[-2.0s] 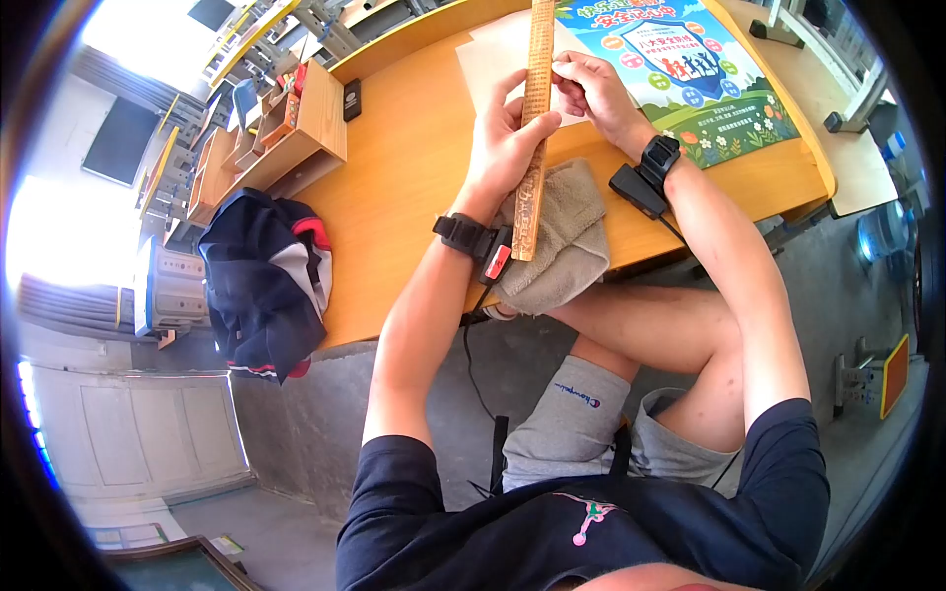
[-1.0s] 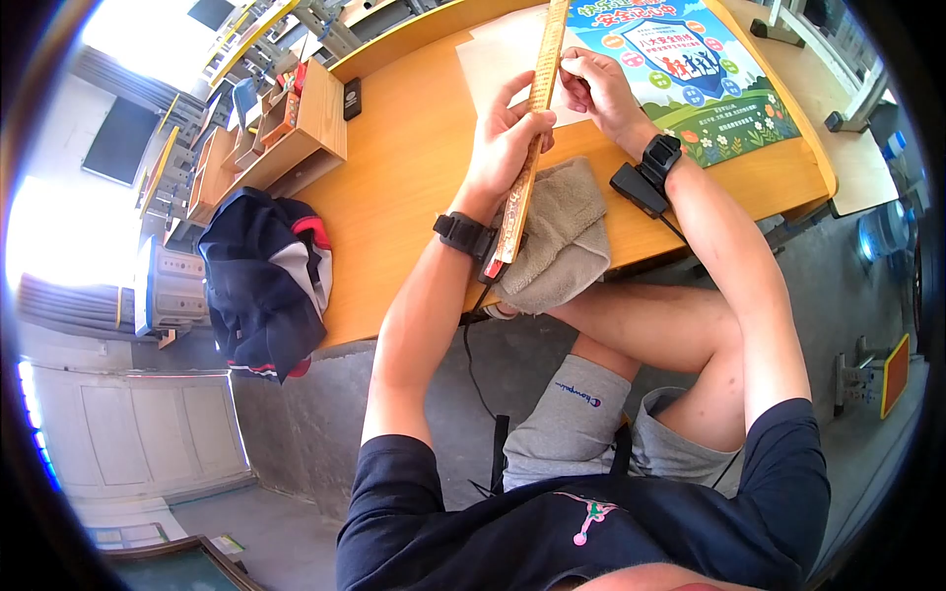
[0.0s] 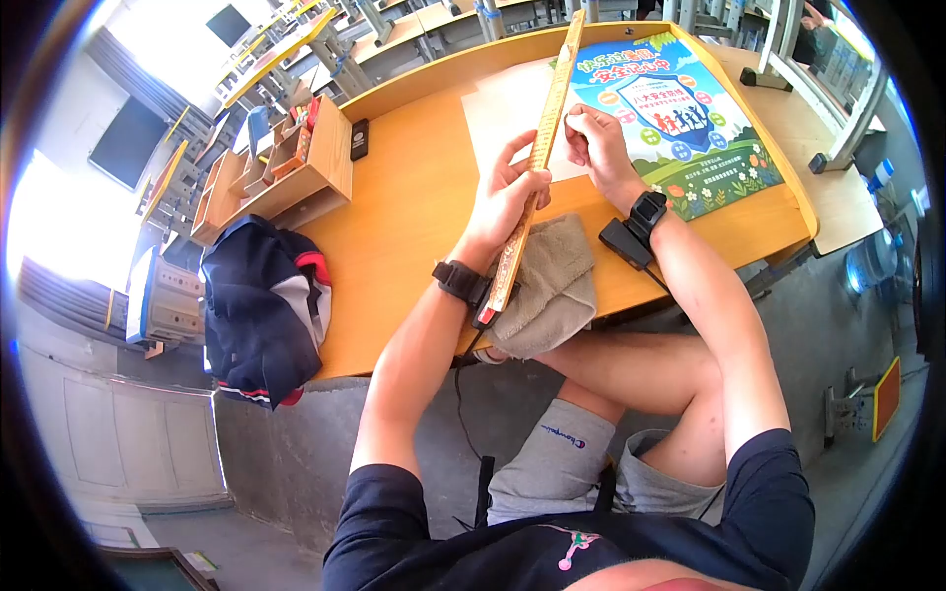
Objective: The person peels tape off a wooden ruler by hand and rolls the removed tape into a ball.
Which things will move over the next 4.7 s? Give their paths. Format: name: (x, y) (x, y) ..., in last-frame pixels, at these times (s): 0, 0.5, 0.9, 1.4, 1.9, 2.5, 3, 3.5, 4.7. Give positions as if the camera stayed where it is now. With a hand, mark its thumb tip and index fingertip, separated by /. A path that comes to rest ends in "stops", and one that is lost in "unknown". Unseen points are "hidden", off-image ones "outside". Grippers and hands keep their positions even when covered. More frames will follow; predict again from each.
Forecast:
wooden ruler: (538, 163) (524, 159) (525, 158) (525, 159) (520, 157) (516, 155) (516, 154) (511, 151) (494, 160)
left hand: (545, 175)/(538, 134) (521, 164)/(533, 137) (520, 167)/(537, 141) (526, 169)/(538, 139) (529, 166)/(532, 138) (522, 162)/(526, 144) (519, 161)/(526, 140) (526, 160)/(521, 142) (521, 150)/(499, 150)
right hand: (571, 114)/(570, 132) (570, 116)/(553, 116) (570, 130)/(556, 123) (556, 115)/(544, 118) (557, 120)/(543, 123) (570, 107)/(559, 118) (584, 103)/(576, 122) (562, 115)/(555, 126) (537, 139)/(542, 141)

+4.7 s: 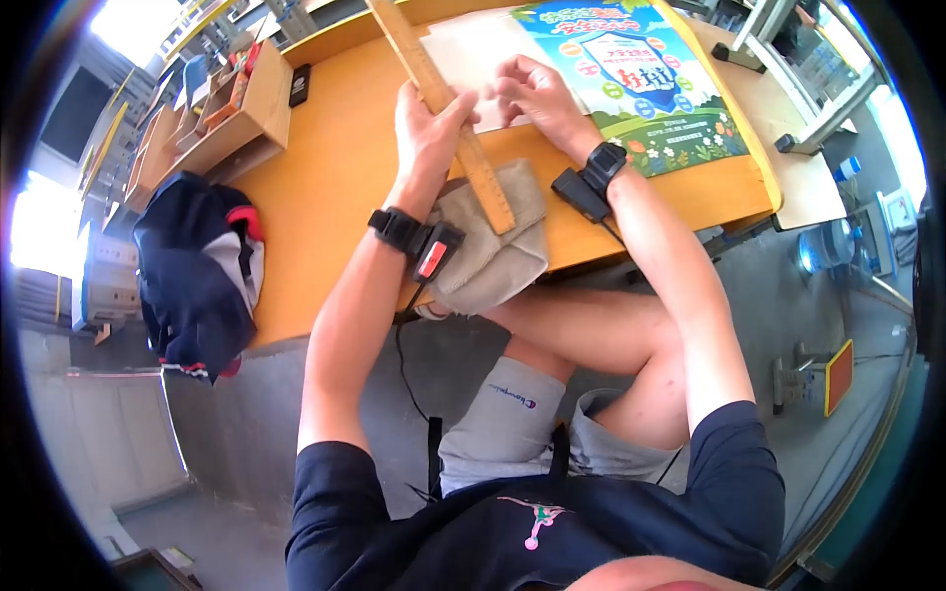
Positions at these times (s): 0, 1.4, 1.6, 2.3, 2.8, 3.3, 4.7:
wooden ruler: (442, 100) (442, 104) (443, 102) (437, 94) (450, 104) (450, 86) (468, 86)
left hand: (473, 91)/(449, 90) (473, 89)/(447, 81) (475, 90)/(445, 84) (477, 88)/(454, 83) (461, 86)/(453, 83) (445, 84)/(453, 76) (459, 76)/(470, 67)
right hand: (493, 79)/(497, 83) (493, 84)/(484, 83) (491, 89)/(481, 87) (501, 82)/(486, 81) (506, 68)/(490, 79) (578, 34)/(566, 39) (693, 372)/(692, 372)

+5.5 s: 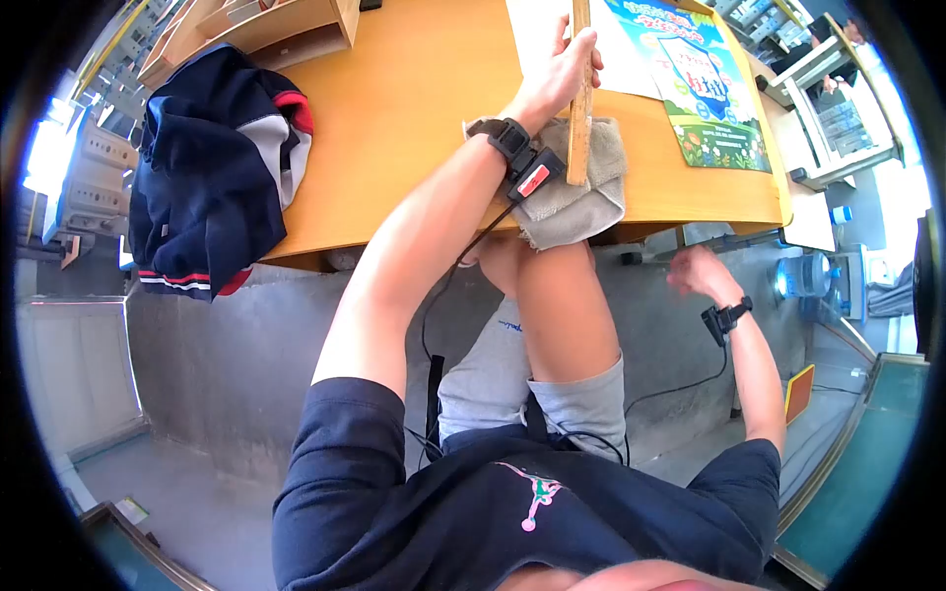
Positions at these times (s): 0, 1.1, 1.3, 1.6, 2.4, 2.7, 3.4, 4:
wooden ruler: (582, 41) (575, 60) (582, 57) (571, 54) (559, 67) (558, 68) (565, 69) (566, 62)
left hand: (592, 37)/(586, 28) (585, 34)/(593, 35) (578, 30)/(588, 25) (576, 28)/(582, 23) (560, 19)/(564, 20) (556, 19)/(562, 24) (566, 22)/(567, 22) (567, 29)/(557, 13)
right hand: (675, 287)/(671, 282) (667, 228)/(675, 246) (609, 122)/(609, 132) (578, 112)/(581, 122) (580, 115)/(586, 113) (582, 112)/(585, 110) (593, 107)/(593, 103) (595, 103)/(597, 103)

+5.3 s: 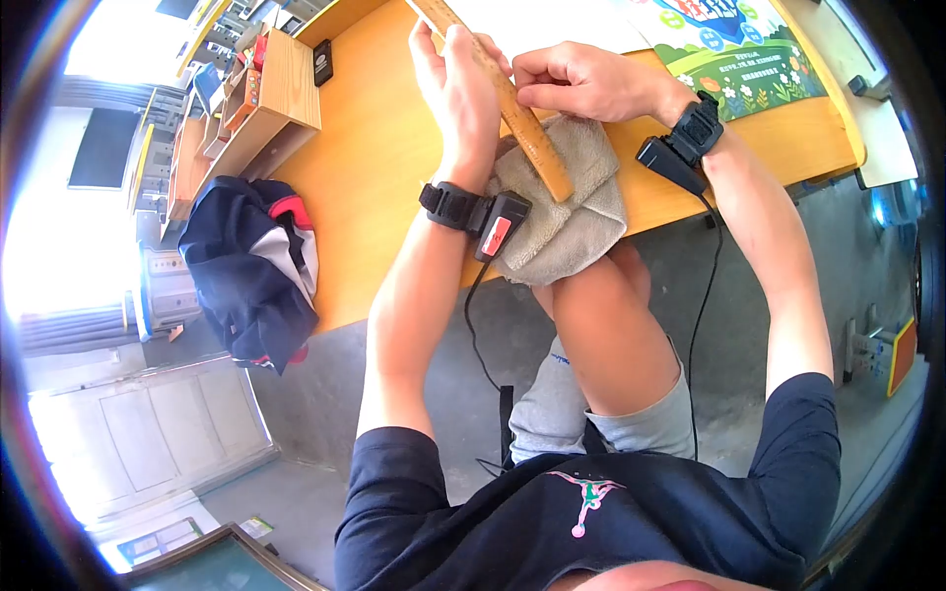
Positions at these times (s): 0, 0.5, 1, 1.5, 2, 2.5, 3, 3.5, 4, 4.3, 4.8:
wooden ruler: (491, 71) (488, 65) (490, 70) (462, 64) (493, 62) (495, 63) (509, 69) stops
left hand: (457, 29)/(456, 21) (454, 28)/(453, 14) (456, 29)/(457, 23) (421, 33)/(429, 29) (464, 20)/(480, 15) (466, 18)/(480, 10) (484, 19)/(493, 11) stops
right hand: (521, 98)/(528, 101) (521, 91)/(543, 101) (523, 85)/(550, 97) (538, 66)/(546, 82) (534, 72)/(532, 88) (527, 70)/(527, 89) (523, 81)/(533, 92) (529, 77)/(534, 92) (531, 77)/(540, 89) (529, 84)/(535, 89) (535, 84)/(544, 93)

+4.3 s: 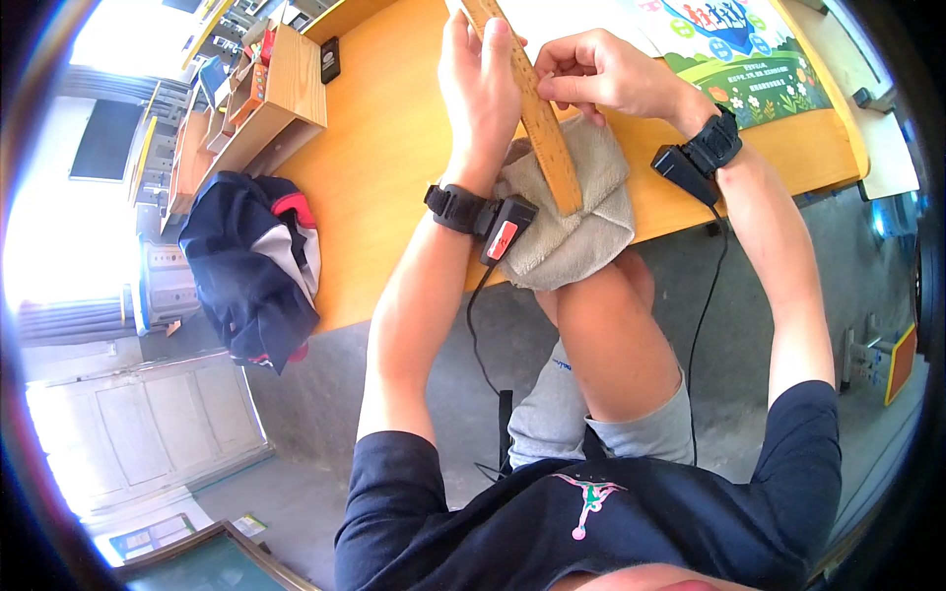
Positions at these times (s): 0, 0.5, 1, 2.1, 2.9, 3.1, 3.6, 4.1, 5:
left hand: (498, 19)/(507, 18) (498, 23)/(502, 16) (490, 26)/(509, 29) (483, 27)/(496, 22) (482, 24)/(490, 20) (487, 24)/(496, 20) (487, 26)/(501, 13) (492, 25)/(511, 6) (486, 23)/outside
right hand: (541, 88)/(546, 94) (547, 88)/(556, 98) (550, 81)/(550, 97) (540, 107)/(550, 115) (546, 96)/(569, 106) (549, 95)/(571, 106) (551, 95)/(549, 110) (556, 102)/(565, 113) (554, 112)/(567, 115)

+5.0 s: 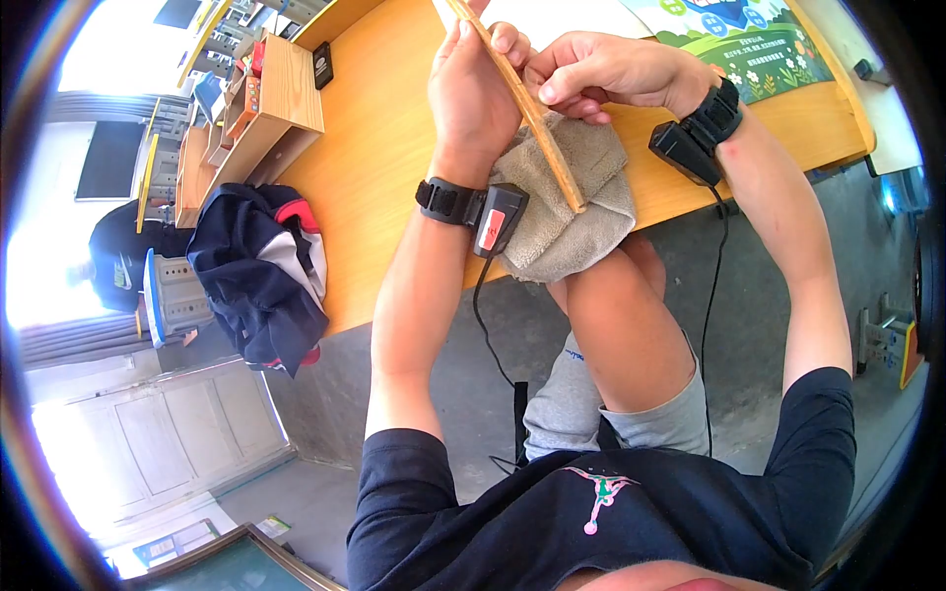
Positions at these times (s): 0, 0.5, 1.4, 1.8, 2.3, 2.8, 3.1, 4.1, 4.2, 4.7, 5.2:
wooden ruler: (507, 72) (504, 77) (489, 85) (482, 90) (483, 87) (492, 69) (490, 69) (493, 66) (491, 65) (466, 61) (467, 61)
left hand: (465, 17)/outside (462, 18)/outside (454, 24)/outside (449, 22)/outside (439, 23)/outside (521, 38)/(487, 35) (522, 41)/(489, 37) (510, 38)/(486, 34) (511, 38)/(485, 36) (492, 35)/(461, 40) (488, 35)/(475, 41)
right hand: (542, 100)/(557, 103) (542, 105)/(554, 111) (541, 112)/(556, 118) (544, 113)/(542, 126) (539, 90)/(535, 114) (541, 40)/(529, 57) (536, 38)/(531, 56) (531, 35)/(526, 39) (529, 37)/(526, 40) (534, 7)/(518, 24) (537, 17)/(515, 17)

